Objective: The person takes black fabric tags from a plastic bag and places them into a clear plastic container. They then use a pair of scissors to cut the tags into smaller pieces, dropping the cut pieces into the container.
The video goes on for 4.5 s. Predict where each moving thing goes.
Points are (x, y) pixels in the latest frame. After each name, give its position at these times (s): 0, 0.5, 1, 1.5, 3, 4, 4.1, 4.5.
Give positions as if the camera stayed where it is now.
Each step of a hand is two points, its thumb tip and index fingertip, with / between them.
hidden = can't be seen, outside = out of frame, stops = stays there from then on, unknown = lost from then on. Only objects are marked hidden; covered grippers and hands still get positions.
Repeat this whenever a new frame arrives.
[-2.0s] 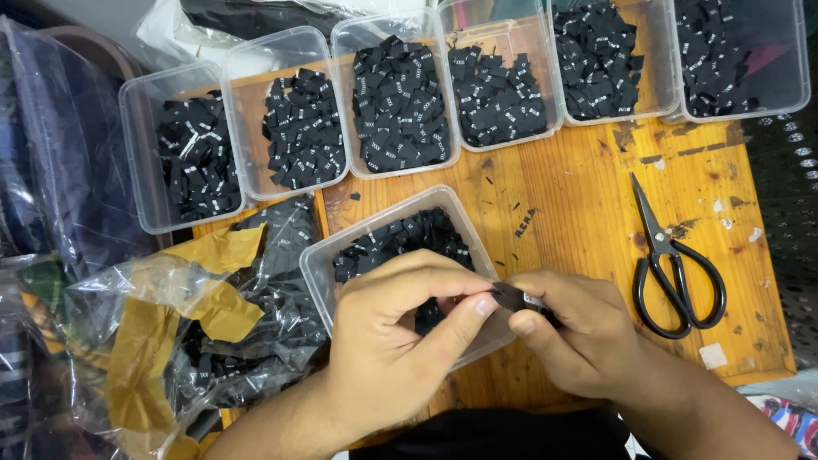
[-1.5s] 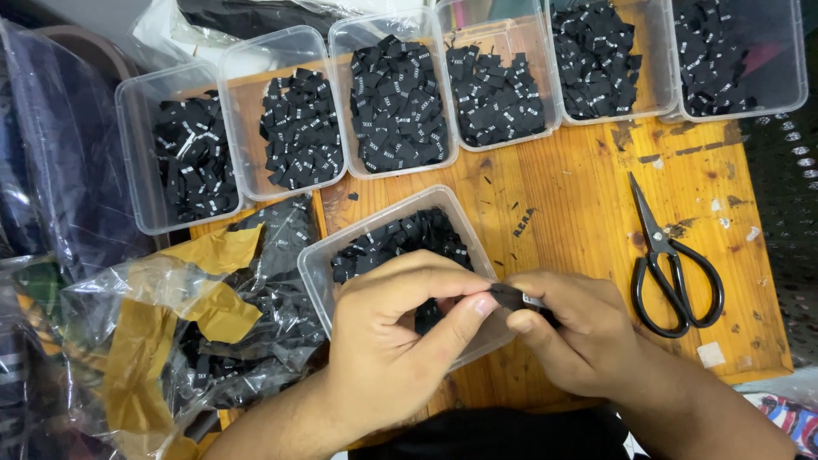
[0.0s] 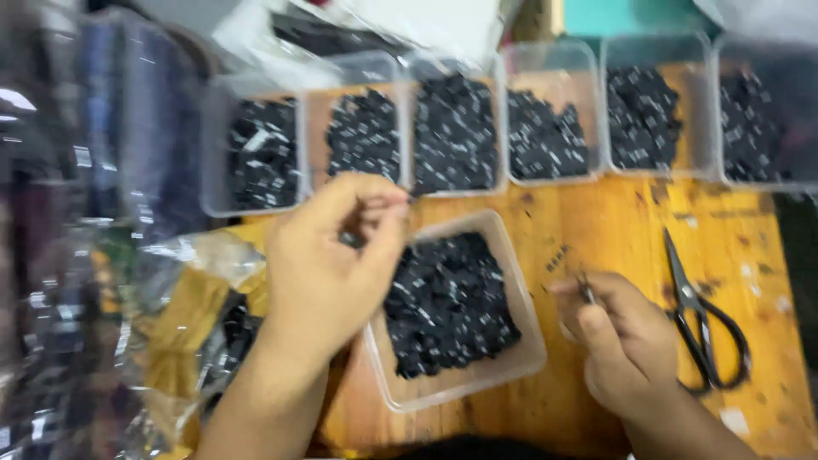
small black thread snips: (587, 293) (586, 289) (582, 300) (585, 305) (572, 305) (562, 310) stops
small black fabric tag: hidden hidden hidden hidden (494, 274) (499, 289) (501, 294) (510, 298)
left hand: (396, 210)/(406, 203) (344, 187)/(360, 166) (376, 285)/(402, 288) (377, 288)/(396, 295) (481, 277)/(489, 277) (509, 301)/(497, 294) (513, 306)/(514, 296) (514, 312)/(526, 276)
right hand: (591, 309)/(562, 289) (584, 308)/(556, 285) (578, 316)/(553, 289) (579, 319)/(555, 291) (572, 319)/(540, 294) (565, 326)/(533, 298) stops

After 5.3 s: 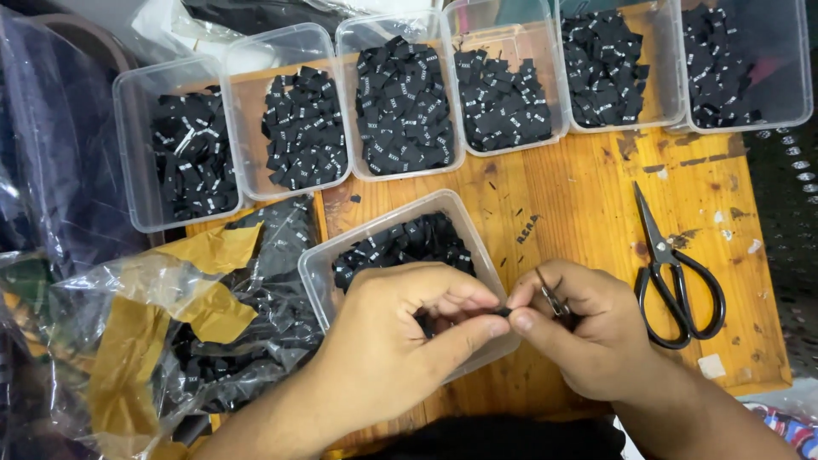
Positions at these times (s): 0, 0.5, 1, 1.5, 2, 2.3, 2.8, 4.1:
small black thread snips: (555, 300) (544, 295) (522, 292) (520, 296) (523, 301) stops
small black fabric tag: (502, 310) (497, 290) (487, 286) (489, 285) (495, 286) (496, 287) stops
left hand: (504, 324)/(498, 310) (494, 297)/(495, 301) (486, 290)/(492, 286) (490, 295)/(492, 288) (490, 295)/(493, 287) (489, 298)/(495, 289) (491, 298)/(495, 293) (493, 300)/(500, 295)
right hand: (516, 314)/(514, 312) (562, 299)/(506, 293) (536, 314)/(501, 308) (524, 314)/(501, 296) (524, 321)/(500, 301) (524, 320)/(500, 302) (522, 321)/(500, 308) (522, 324)/(503, 312)

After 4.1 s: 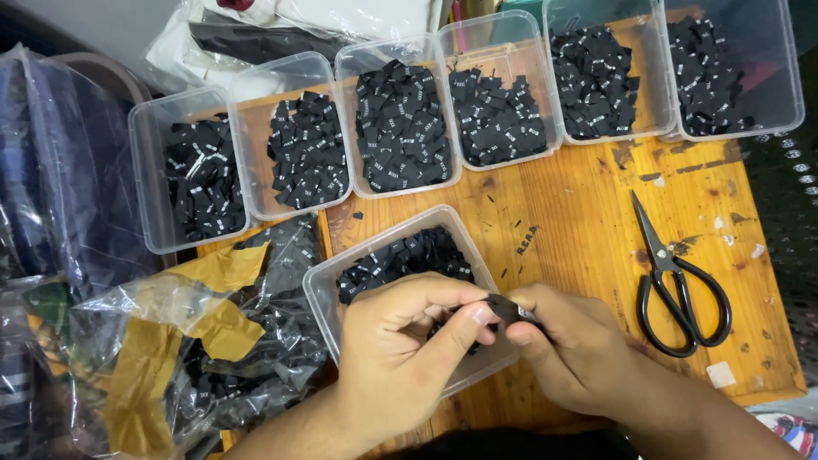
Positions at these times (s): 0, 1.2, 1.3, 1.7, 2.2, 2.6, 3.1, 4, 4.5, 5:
small black thread snips: (519, 313) (520, 317) (519, 317) (519, 316) (520, 317) (524, 316) (520, 316) (520, 317) (524, 310) (531, 289)
left hand: (485, 309)/(493, 303) (488, 312)/(494, 310) (488, 312)/(494, 311) (486, 313)/(494, 307) (491, 315)/(497, 313) (493, 318)/(501, 313) (494, 319)/(502, 315) (495, 317)/(501, 318) (493, 318)/(501, 316) (477, 310)/(482, 309)
right hand: (517, 332)/(501, 320) (515, 336)/(499, 327) (516, 336)/(500, 327) (515, 335)/(498, 325) (520, 334)/(496, 328) (527, 336)/(505, 326) (520, 336)/(499, 327) (519, 335)/(496, 325) (527, 327)/(508, 326) (544, 307)/(512, 304)

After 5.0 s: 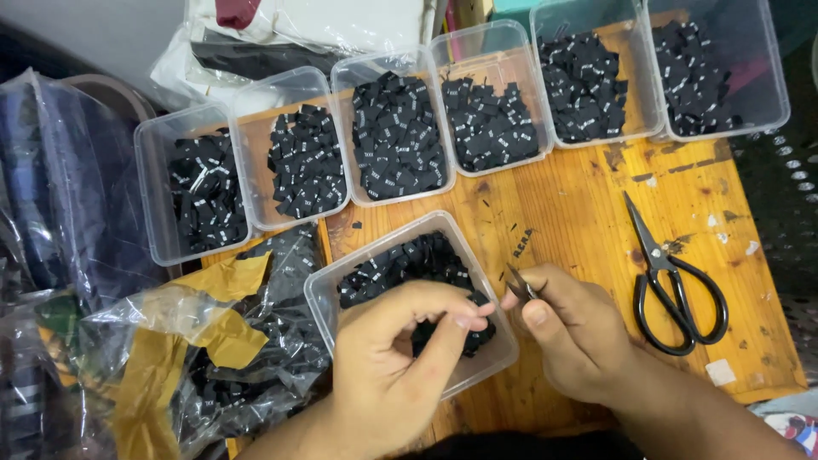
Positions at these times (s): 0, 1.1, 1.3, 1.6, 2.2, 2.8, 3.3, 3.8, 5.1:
small black thread snips: (523, 289) (532, 311) (542, 307) (555, 295) (551, 304) (546, 319) (521, 310) (509, 316) (508, 322)
small black fabric tag: (478, 302) (501, 324) (492, 311) (493, 312) (503, 321) (514, 338) (480, 313) stops
left hand: (467, 309)/(472, 308) (493, 328)/(503, 320) (484, 317)/(481, 318) (485, 320)/(479, 319) (503, 328)/(489, 328) (511, 340)/(497, 312) (473, 320)/(456, 300) (472, 321)/(455, 305) (478, 323)/(462, 309)
right hand: (535, 305)/(506, 304) (500, 327)/(509, 329) (508, 319)/(503, 310) (520, 310)/(513, 305) (516, 319)/(515, 319) (523, 329)/(522, 337) (538, 323)/(503, 327) (524, 336)/(502, 341) (512, 339)/(493, 334)

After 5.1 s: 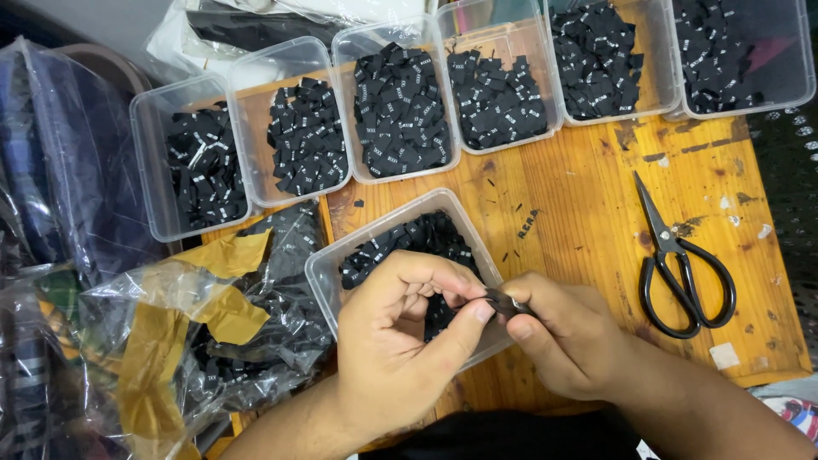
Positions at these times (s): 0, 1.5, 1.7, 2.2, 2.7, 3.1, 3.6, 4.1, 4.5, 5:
small black thread snips: (513, 305) (514, 302) (520, 296) (529, 280) (567, 287) (571, 286) (571, 252) (568, 252) (569, 239) (565, 267)
small black fabric tag: (487, 298) (491, 299) (487, 295) (496, 288) (501, 294) (508, 296) (511, 284) (500, 283) (219, 181) hidden
left hand: (482, 306)/(467, 291) (483, 306)/(472, 297) (484, 304)/(479, 295) (483, 298)/(493, 281) (487, 301)/(496, 291) (492, 305)/(499, 299) (494, 310)/(491, 274) (480, 293)/(482, 275) (196, 195)/(200, 173) (240, 227)/(219, 178)
right hand: (516, 323)/(497, 318) (521, 316)/(504, 312) (529, 311)/(508, 308) (538, 297)/(517, 304) (528, 303)/(516, 286) (527, 305)/(518, 291) (536, 281)/(531, 284) (539, 282)/(517, 263) (549, 263)/(516, 227) (529, 282)/(527, 239)

